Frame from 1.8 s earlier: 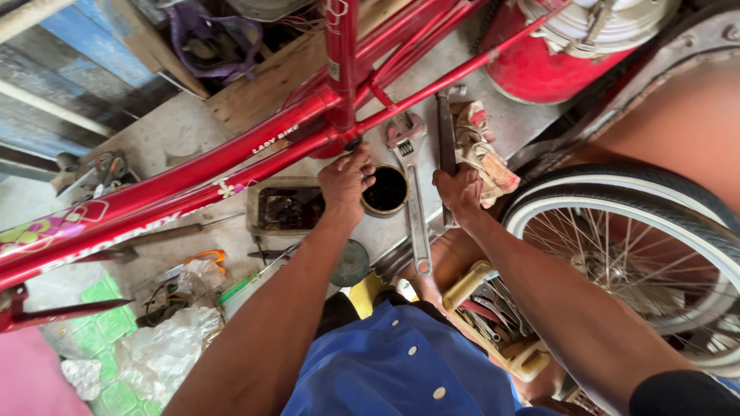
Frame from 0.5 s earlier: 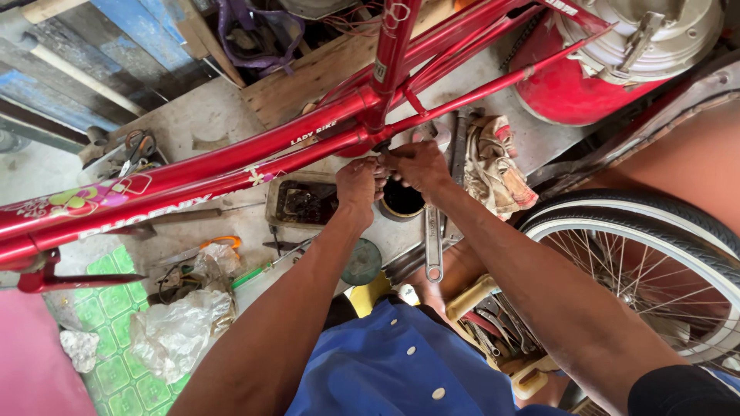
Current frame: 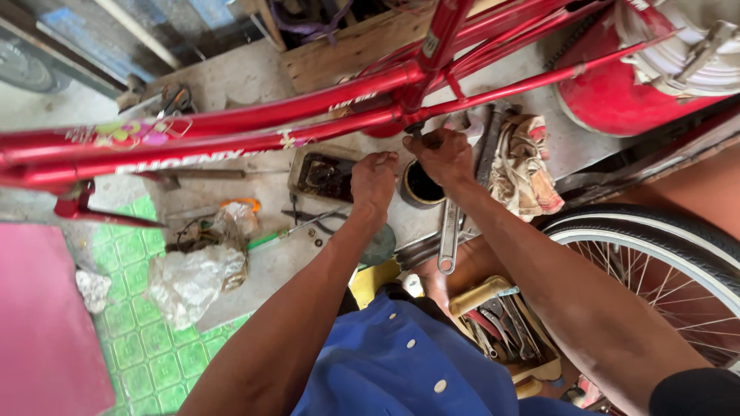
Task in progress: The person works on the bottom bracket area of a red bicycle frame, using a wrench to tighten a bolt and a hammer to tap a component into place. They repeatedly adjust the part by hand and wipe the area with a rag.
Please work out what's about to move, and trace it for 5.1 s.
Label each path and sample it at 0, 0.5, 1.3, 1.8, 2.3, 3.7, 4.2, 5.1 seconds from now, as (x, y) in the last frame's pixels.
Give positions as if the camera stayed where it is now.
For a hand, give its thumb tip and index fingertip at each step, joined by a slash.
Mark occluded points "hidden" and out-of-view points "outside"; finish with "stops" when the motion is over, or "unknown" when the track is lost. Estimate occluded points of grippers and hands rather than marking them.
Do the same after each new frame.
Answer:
crumpled clear plastic bag: (191, 284) (191, 284) (212, 261) (243, 272) (258, 262) hidden (193, 292) (193, 292)
dark greasy rag: (199, 237) (199, 237) (205, 244) (208, 247) (210, 255) (229, 229) (441, 184) (560, 228)
left hand: (393, 156)/(395, 156) (372, 172)/(367, 170) (206, 241)/(207, 227) (237, 248)/(233, 256) (259, 241)/(267, 237) (233, 172)/(272, 195) (391, 135)/(444, 157) (454, 163)/(588, 148)
right hand: (405, 141)/(422, 145) (388, 166)/(394, 173) (245, 272)/(228, 223) (281, 245)/(282, 238) (277, 276)/(266, 238) (234, 219)/(247, 200) (510, 148)/(477, 151) (594, 196)/(569, 178)

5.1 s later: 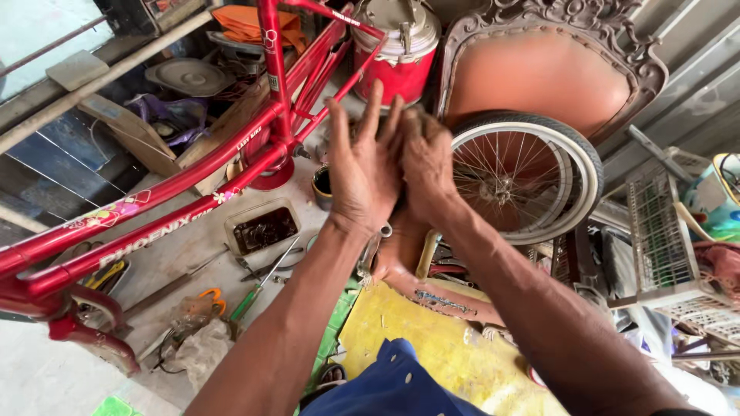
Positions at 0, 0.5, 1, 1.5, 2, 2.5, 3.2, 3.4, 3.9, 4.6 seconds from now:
dark greasy rag: (407, 129) (398, 141) (392, 152) (394, 204) (378, 199) (429, 184) (375, 174) (388, 191) (389, 195) (414, 214)
left hand: (326, 107)/(384, 81) (362, 106)/(384, 97) (360, 142)/(386, 145) (372, 172)/(389, 178) (357, 169)/(397, 177) (353, 151)/(417, 169) (385, 169)/(402, 183) (403, 205)/(406, 208) (373, 161)/(408, 172) (362, 163)/(409, 173)
right hand: (411, 110)/(397, 116) (411, 127)/(398, 118) (392, 156)/(377, 156) (397, 190)/(383, 188) (383, 206)/(380, 183) (436, 155)/(410, 171) (389, 168)/(376, 167) (395, 170)/(382, 182) (387, 173)/(387, 177) (418, 175)/(414, 186)

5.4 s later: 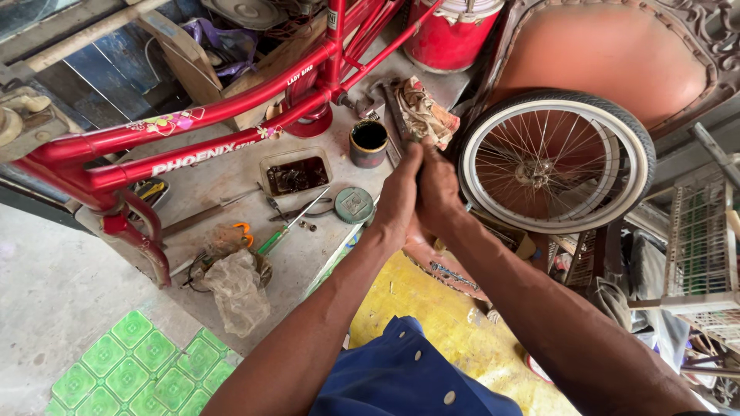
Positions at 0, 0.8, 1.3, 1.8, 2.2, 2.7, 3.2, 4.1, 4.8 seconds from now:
dark greasy rag: (419, 173) (374, 184) (394, 209) (351, 232) (318, 260) (299, 244) stops
left hand: (410, 148)/(433, 157) (375, 161)/(398, 173) (387, 179)/(405, 186) (341, 207)/(341, 218) (307, 242)/(321, 257) (279, 270)/(263, 265) (292, 259)/(279, 257) (437, 215)/(428, 215) (594, 289)/(572, 285)
right hand: (433, 143)/(406, 147) (380, 163)/(366, 155) (393, 171)/(389, 189) (356, 222)/(362, 222) (332, 250)/(336, 256) (326, 228)/(330, 229) (317, 241)/(319, 240) (448, 213)/(441, 217) (614, 297)/(591, 290)

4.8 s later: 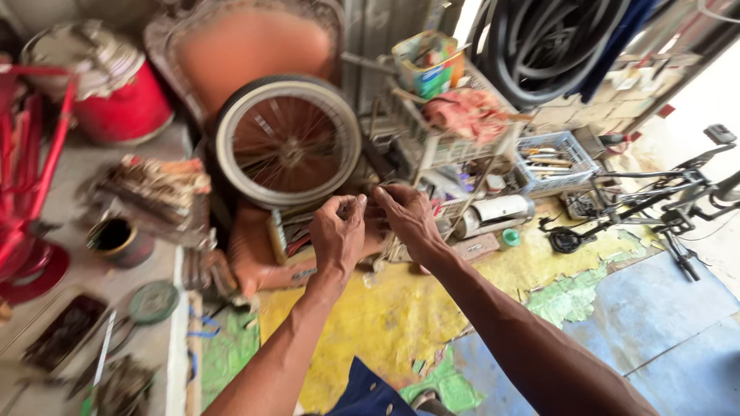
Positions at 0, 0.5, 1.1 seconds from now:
left hand: (363, 196)/(356, 205) (477, 175)/(466, 187) (559, 145)/(545, 157)
right hand: (376, 190)/(369, 197) (491, 173)/(477, 173) (570, 150)/(554, 153)

